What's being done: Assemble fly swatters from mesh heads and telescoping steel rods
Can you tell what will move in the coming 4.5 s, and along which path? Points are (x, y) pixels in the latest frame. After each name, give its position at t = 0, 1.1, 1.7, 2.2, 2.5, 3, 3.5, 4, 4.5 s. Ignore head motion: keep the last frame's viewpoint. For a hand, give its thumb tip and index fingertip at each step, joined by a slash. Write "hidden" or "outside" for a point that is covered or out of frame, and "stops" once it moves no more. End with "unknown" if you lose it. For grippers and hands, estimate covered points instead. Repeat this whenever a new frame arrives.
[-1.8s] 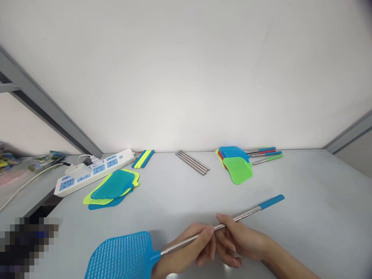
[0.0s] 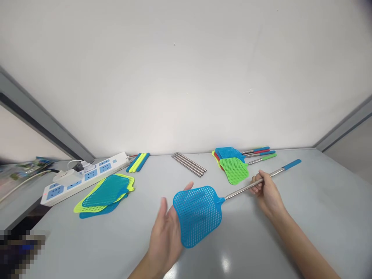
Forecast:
blue fly swatter with steel rod and blue grip: (217, 201) (207, 207) (200, 203) (203, 205) (203, 205) (204, 203) (207, 202) (204, 195) (207, 197)
left hand: (172, 197)/(191, 188) (194, 205)/(196, 203) (189, 201)/(189, 202) (192, 204)/(193, 204) (191, 203)/(190, 203) (191, 200)/(192, 200) (194, 200)/(196, 197) (191, 201)/(192, 195) (192, 206)/(193, 198)
right hand: (259, 171)/(261, 185) (262, 175)/(267, 190) (254, 178)/(257, 193) (255, 181)/(256, 196) (255, 180)/(255, 195) (251, 178)/(254, 188) (255, 182)/(253, 176) (246, 162)/(247, 160) (254, 164)/(247, 164)

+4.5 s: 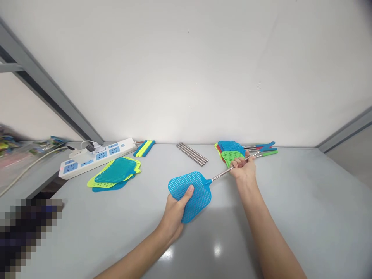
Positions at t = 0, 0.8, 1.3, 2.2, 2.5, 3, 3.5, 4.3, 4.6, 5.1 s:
blue fly swatter with steel rod and blue grip: (207, 183) (204, 183) (207, 185) (209, 185) (209, 185) (203, 181) (209, 187) (195, 178) stops
left hand: (193, 187)/(194, 182) (192, 184)/(194, 182) (193, 186)/(194, 183) (194, 187)/(195, 184) (194, 186)/(195, 183) (190, 181)/(193, 180) (194, 187)/(197, 185) (182, 175)/(185, 172) stops
right hand: (255, 156)/(247, 156) (255, 155)/(255, 154) (262, 160)/(255, 157) (264, 158)/(258, 155) (269, 160)/(259, 160) (259, 158)/(257, 157) (267, 161)/(261, 165) (256, 164)/(253, 159) (252, 165)/(253, 167) (265, 165)/(255, 168)

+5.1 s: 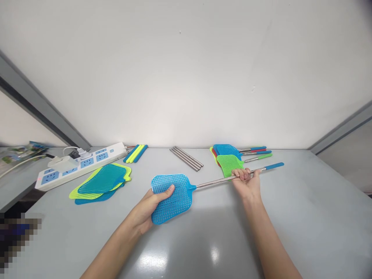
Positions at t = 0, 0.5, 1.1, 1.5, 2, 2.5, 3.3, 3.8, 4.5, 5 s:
blue fly swatter with steel rod and blue grip: (190, 188) (189, 191) (185, 189) (190, 192) (192, 190) (192, 190) (194, 192) (195, 192) (195, 192) (194, 196)
left hand: (176, 185)/(179, 182) (177, 187)/(178, 185) (174, 187)/(177, 187) (179, 188)/(179, 185) (181, 187)/(178, 183) (180, 189)/(179, 184) (182, 189)/(183, 186) (183, 190)/(185, 189) (183, 191)/(185, 190) (183, 193)/(186, 194)
right hand: (260, 170)/(251, 174) (252, 167)/(253, 180) (250, 168)/(251, 182) (246, 168)/(247, 183) (246, 169)/(247, 183) (248, 170)/(248, 183) (243, 170)/(243, 186) (245, 171)/(243, 186) (243, 172)/(242, 187) (242, 171)/(240, 187)

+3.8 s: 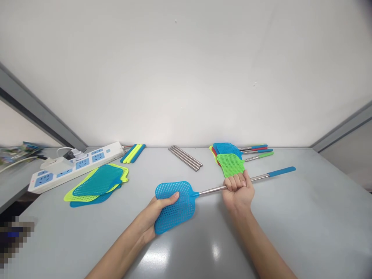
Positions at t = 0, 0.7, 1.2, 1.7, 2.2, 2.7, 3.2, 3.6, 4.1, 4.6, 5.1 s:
blue fly swatter with steel rod and blue grip: (194, 195) (194, 194) (193, 198) (193, 197) (192, 195) (191, 195) (191, 191) (189, 191) (187, 191) stops
left hand: (181, 193)/(184, 192) (181, 193)/(184, 192) (181, 196)/(185, 196) (181, 195)/(183, 194) (177, 192)/(180, 188) (177, 191)/(178, 187) (175, 189)/(178, 184) (174, 188)/(177, 183) (171, 187)/(175, 184) (162, 180)/(162, 173) (163, 181)/(168, 176)
right hand: (246, 172)/(244, 188) (244, 173)/(243, 188) (243, 172)/(241, 189) (241, 175)/(238, 190) (235, 173)/(237, 187) (233, 173)/(235, 185) (238, 171)/(237, 178) (248, 172)/(250, 176) (249, 174)/(252, 176) (245, 177)/(249, 179) (246, 177)/(250, 180)

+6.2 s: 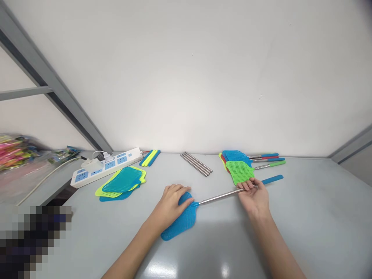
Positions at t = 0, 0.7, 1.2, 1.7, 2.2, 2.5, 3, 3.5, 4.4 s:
blue fly swatter with steel rod and blue grip: (194, 205) (194, 204) (195, 203) (196, 200) (190, 197) (173, 196) (168, 199) (172, 204) (168, 206)
left hand: (193, 199)/(194, 193) (186, 190)/(187, 197) (187, 194)/(195, 193) (190, 198)/(189, 207) (197, 203)/(198, 207) (200, 208)/(210, 197) (192, 200)/(200, 191) (196, 201)/(201, 201) (194, 204)/(196, 208)
right hand: (252, 179)/(255, 183) (254, 178)/(256, 182) (253, 180)/(257, 183) (255, 181)/(259, 183) (251, 181)/(255, 186) (241, 182)/(244, 195) (241, 174)/(242, 187) (252, 171)/(250, 189) (248, 176)/(252, 191)

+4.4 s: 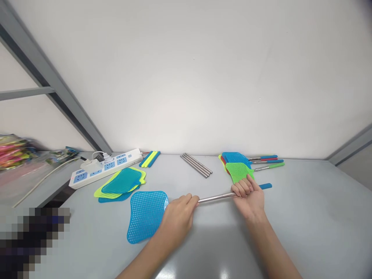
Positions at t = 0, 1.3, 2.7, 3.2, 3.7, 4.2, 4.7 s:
blue fly swatter with steel rod and blue grip: (168, 205) (166, 205) (168, 204) (168, 212) stops
left hand: (194, 203)/(196, 208) (194, 202)/(197, 208) (197, 203)/(199, 207) (198, 207)/(196, 216) (197, 206)/(194, 220) (199, 204)/(197, 215) (200, 207)/(197, 213)
right hand: (247, 176)/(251, 191) (246, 177)/(249, 191) (238, 183)/(243, 192) (242, 183)/(244, 195) (242, 183)/(243, 199) (241, 181)/(241, 192) (242, 185)/(242, 196)

